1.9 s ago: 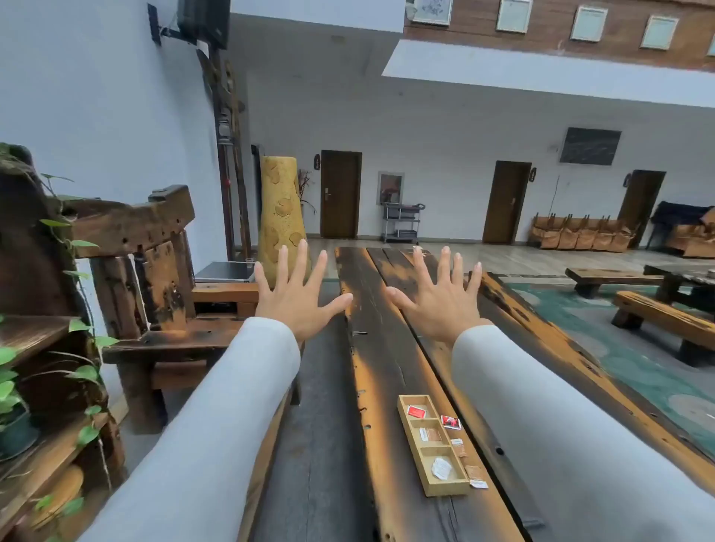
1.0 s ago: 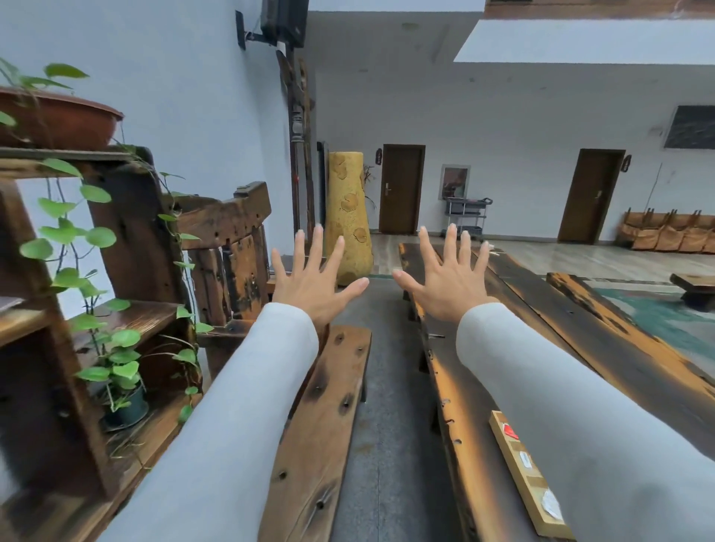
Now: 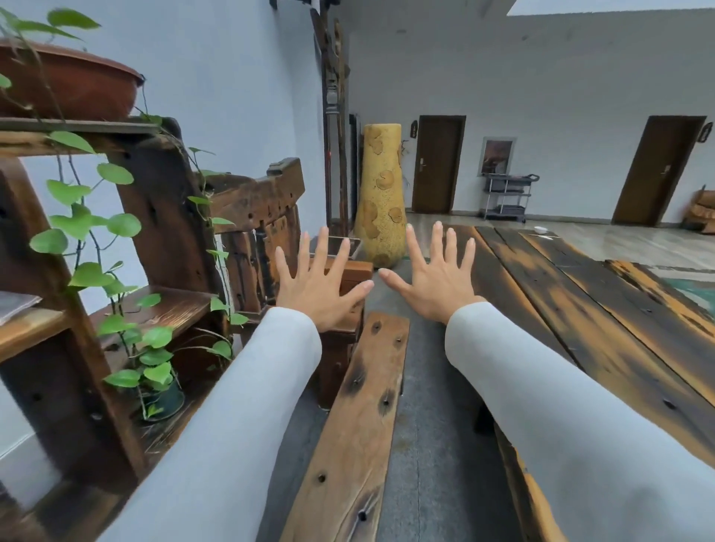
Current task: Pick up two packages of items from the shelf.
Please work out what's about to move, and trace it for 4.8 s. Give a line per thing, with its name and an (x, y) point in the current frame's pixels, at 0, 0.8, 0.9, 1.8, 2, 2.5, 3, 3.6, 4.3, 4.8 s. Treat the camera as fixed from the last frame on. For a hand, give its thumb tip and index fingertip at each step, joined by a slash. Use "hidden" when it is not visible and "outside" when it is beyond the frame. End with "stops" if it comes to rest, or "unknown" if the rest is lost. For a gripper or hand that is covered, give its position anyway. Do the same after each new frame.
left hand: (370, 278)/(345, 235) (251, 268)/(214, 238) (227, 274)/(185, 247) outside outside outside outside outside outside outside
right hand: (382, 266)/(410, 223) (256, 258)/(265, 224) (232, 264)/(240, 227) outside outside outside outside outside outside outside

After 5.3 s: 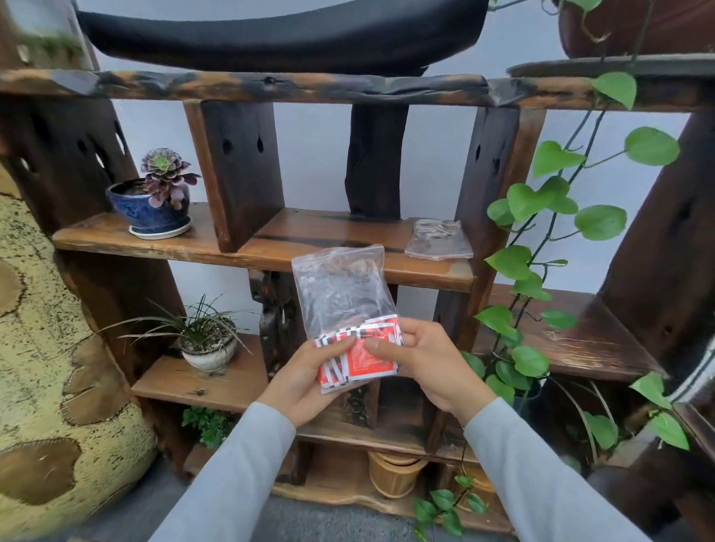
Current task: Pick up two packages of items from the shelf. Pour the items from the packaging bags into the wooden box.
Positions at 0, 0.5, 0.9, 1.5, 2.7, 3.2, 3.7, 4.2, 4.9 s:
clear zip bag of red packets: (347, 317) (346, 294) (324, 278) (323, 292) (335, 387) hidden hidden hidden hidden
clear zip bag for brown and white packets: (438, 239) (438, 239) (447, 241) (435, 251) (384, 401) (366, 450) (398, 496) outside outside
bunch of brown and white packets: (436, 229) (436, 229) (434, 233) (432, 238) (378, 444) (368, 505) outside outside outside
left hand: (357, 341)/(362, 330) (371, 325)/(368, 307) (326, 304)/(327, 289) (318, 320)/(320, 305) (371, 441)/(384, 421) (365, 484)/(370, 475) (385, 535)/(390, 522) outside outside
right hand: (369, 342)/(366, 329) (369, 301)/(367, 300) (387, 258)/(418, 224) (425, 272)/(420, 272) (371, 312)/(376, 319) (386, 469)/(368, 453) outside/(381, 525) outside outside

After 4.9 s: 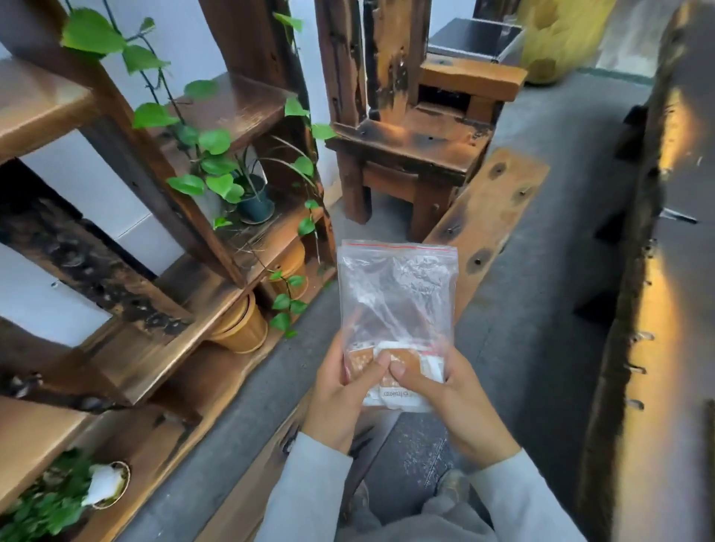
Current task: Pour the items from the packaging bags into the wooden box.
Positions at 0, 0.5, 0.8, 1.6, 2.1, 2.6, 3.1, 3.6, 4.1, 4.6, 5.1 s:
clear zip bag for brown and white packets: (398, 325) (616, 321) outside outside outside outside outside outside outside outside outside
bunch of brown and white packets: (394, 377) (599, 365) (696, 386) outside outside outside outside outside outside outside outside
left hand: (390, 359)/(371, 310) (602, 348)/(589, 311) (709, 366)/(683, 332) outside outside outside outside outside outside outside outside
right hand: (393, 372)/(397, 343) (608, 358)/(607, 332) (712, 379)/(707, 356) outside outside outside outside outside outside outside outside

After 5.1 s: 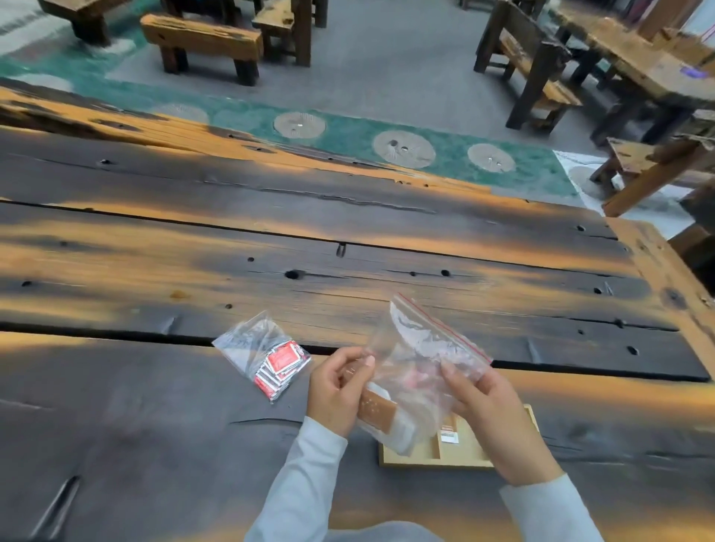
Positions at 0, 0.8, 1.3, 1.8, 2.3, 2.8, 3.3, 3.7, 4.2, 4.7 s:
clear zip bag for brown and white packets: (416, 374) (531, 440) (552, 477) (576, 449) (524, 406) (556, 414) (551, 423) (568, 447) (588, 453) (587, 452)
bunch of brown and white packets: (382, 413) hidden hidden hidden hidden (498, 430) (535, 438) (560, 452) (575, 458) (550, 451)
left hand: (373, 361)/(375, 358) (496, 399)/(486, 401) (538, 422)/(544, 444) (554, 421)/(543, 436) (519, 383)/(509, 399) (562, 367)/(545, 387) (537, 398)/(516, 408) (526, 434)/(512, 439) (536, 435)/(531, 438) (534, 430)/(527, 431)
right hand: (442, 368)/(425, 360) (520, 434)/(519, 421) (544, 455)/(547, 441) (584, 445)/(544, 421) (547, 389)/(542, 383) (538, 394)/(504, 392) (574, 417)/(544, 404) (600, 430)/(582, 426) (623, 437)/(609, 432) (630, 445)/(615, 427)

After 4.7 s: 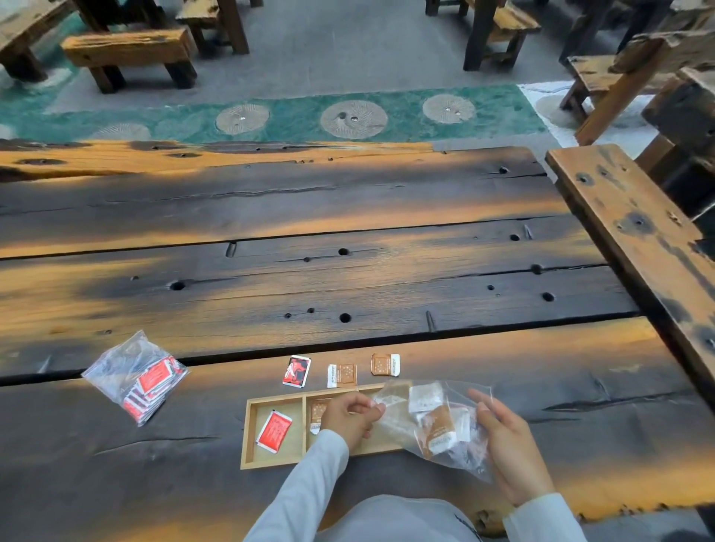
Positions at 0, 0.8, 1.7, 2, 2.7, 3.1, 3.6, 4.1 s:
clear zip bag for brown and white packets: (433, 425) (435, 419) (430, 411) (428, 414) (378, 415) (345, 424) (306, 452) (258, 472)
bunch of brown and white packets: (440, 420) (388, 411) stops
left hand: (383, 410)/(374, 412) (382, 412)/(374, 414) (375, 402)/(366, 414) (365, 398)/(363, 404) (358, 408)/(359, 378) (305, 421)/(308, 419) (228, 463)/(240, 440) (180, 463)/(187, 460)
right hand: (481, 410)/(465, 394) (480, 396)/(463, 383) (477, 390)/(459, 377) (475, 396)/(456, 382) (389, 404)/(389, 370) (348, 408)/(344, 398) (268, 440)/(256, 420) (207, 446)/(197, 419)

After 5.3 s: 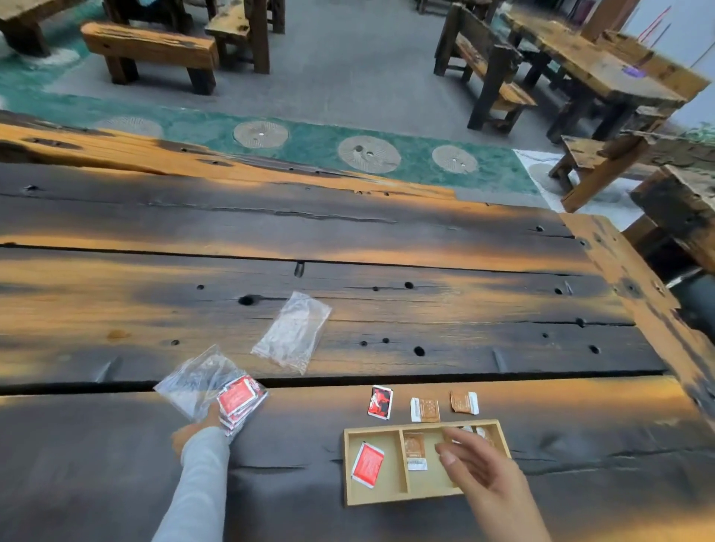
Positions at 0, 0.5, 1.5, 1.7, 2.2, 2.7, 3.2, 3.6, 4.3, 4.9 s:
clear zip bag of red packets: (212, 389) (215, 392) (394, 460) (401, 477) (459, 501) (487, 509) (500, 500) (500, 486) (543, 510) (444, 474)
left hand: (222, 399)/(194, 433) (237, 402)/(215, 433) (376, 463)/(388, 413) (381, 495)/(402, 447) (399, 470)/(396, 445) (500, 478)/(478, 482) (485, 475)/(472, 480) (466, 472)/(461, 481) (532, 495)/(528, 513) (381, 467)/(379, 461)
right hand: (442, 463)/(439, 439) (435, 454)/(430, 434) (429, 402)/(417, 394) (454, 433)/(446, 429) (471, 506)/(465, 495) (483, 499)/(478, 483) (517, 510)/(488, 484) (570, 491)/(522, 450) (482, 473)/(482, 486) (487, 448)/(467, 442)

